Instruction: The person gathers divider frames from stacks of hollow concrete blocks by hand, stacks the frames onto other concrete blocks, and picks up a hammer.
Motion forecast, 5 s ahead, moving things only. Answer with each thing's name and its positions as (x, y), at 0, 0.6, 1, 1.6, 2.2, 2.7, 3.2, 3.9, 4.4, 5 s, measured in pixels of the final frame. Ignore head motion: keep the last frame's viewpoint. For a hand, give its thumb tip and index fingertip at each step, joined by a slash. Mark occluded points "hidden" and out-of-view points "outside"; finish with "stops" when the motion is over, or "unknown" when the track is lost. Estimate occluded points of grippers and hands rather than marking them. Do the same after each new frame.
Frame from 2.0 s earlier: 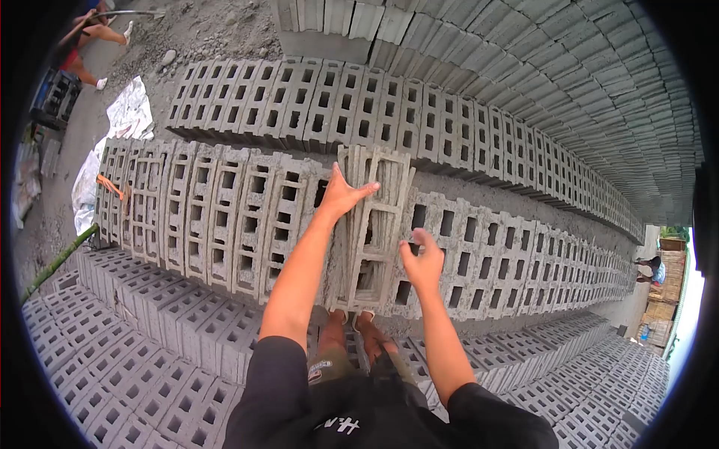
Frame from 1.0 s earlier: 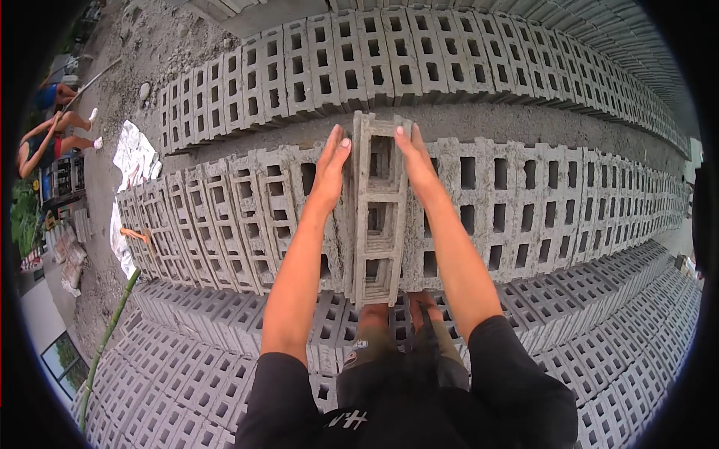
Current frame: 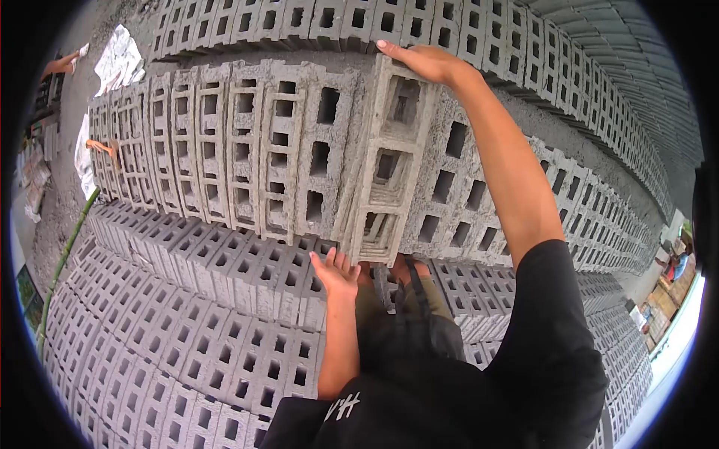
stack of gray divider frames: (388, 166) (379, 176) (383, 178) (362, 194) (346, 161) stops
small bunch of gray divider frames: (279, 163) (279, 163) (279, 163) (279, 163) (269, 190) (249, 180) (218, 172) (195, 164) (164, 167) (139, 170)
left hand: (310, 252)/(332, 246) (321, 248)/(343, 232) (350, 236)/(317, 226) (360, 181)/(345, 169) (270, 245)/(269, 239) (244, 229)/(249, 231) (216, 222)/(224, 225) (198, 211)/(207, 214) (159, 214)/(171, 219) (149, 215)/(153, 225)
right hand: (379, 50)/(406, 55) (367, 58)/(410, 81) (376, 67)/(400, 70) (354, 86)/(364, 76) (256, 161)/(250, 142) (232, 151)/(233, 141) (200, 151)/(206, 135) (176, 151)/(177, 139) (157, 153)/(154, 135) (127, 157)/(126, 143)

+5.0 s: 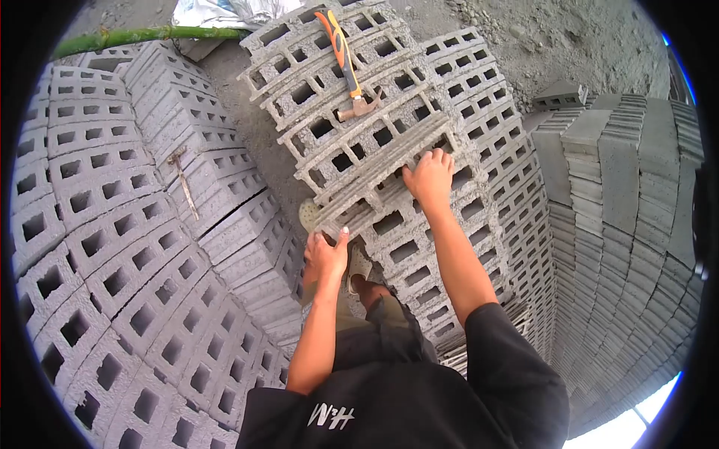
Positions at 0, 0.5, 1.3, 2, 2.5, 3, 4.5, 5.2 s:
small bunch of gray divider frames: (382, 182) (379, 178) (361, 150) (413, 260) (491, 365) (497, 350) stops
orange-handled claw hammer: (346, 65) (346, 65) (346, 65) (346, 65) (346, 65) (346, 65) (343, 76) (403, 324)
left hand: (343, 232)/(320, 234) (338, 211)/(335, 216) (310, 187)/(310, 188) (345, 271)/(344, 254) (450, 394)/(451, 385) (432, 388)/(432, 373) (352, 44)/(329, 38) (417, 358)/(424, 352)
right hand: (410, 172)/(426, 163) (402, 154)/(417, 148) (384, 136)/(399, 127) (441, 267)/(453, 267) (505, 368)/(508, 367) (510, 348)/(519, 341) (351, 293)/(359, 284) (422, 347)/(443, 351)

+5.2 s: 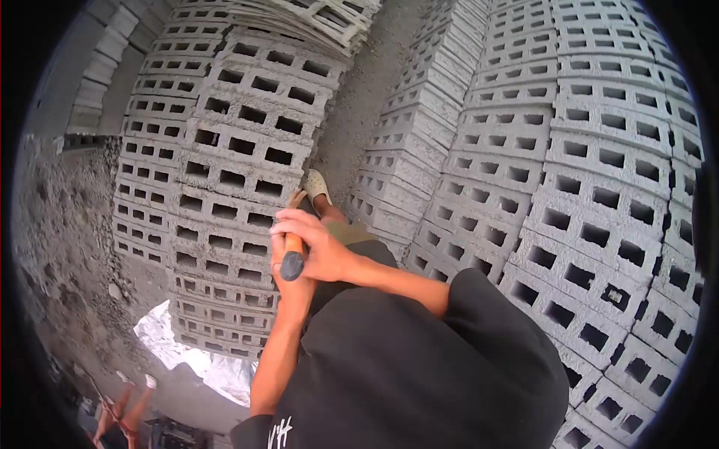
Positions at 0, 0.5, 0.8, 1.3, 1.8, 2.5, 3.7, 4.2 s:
orange-handled claw hammer: (293, 236) (479, 187) (436, 170) (451, 174) (467, 173) (462, 180) (433, 173) (467, 182)
left hand: (301, 237)/(295, 224) (321, 217)/(318, 197) (242, 276)/(232, 266) (243, 324)/(238, 322) (222, 313)/(218, 317) (230, 325)/(226, 326) (241, 326)/(240, 328) (245, 323)/(244, 321)
right hand: (281, 268)/(276, 229) (494, 186)/(497, 185) (448, 165)/(445, 166) (466, 167)/(464, 172) (478, 165)/(480, 169) (473, 170)/(476, 177) (456, 171)/(458, 177) (493, 179)/(490, 186)

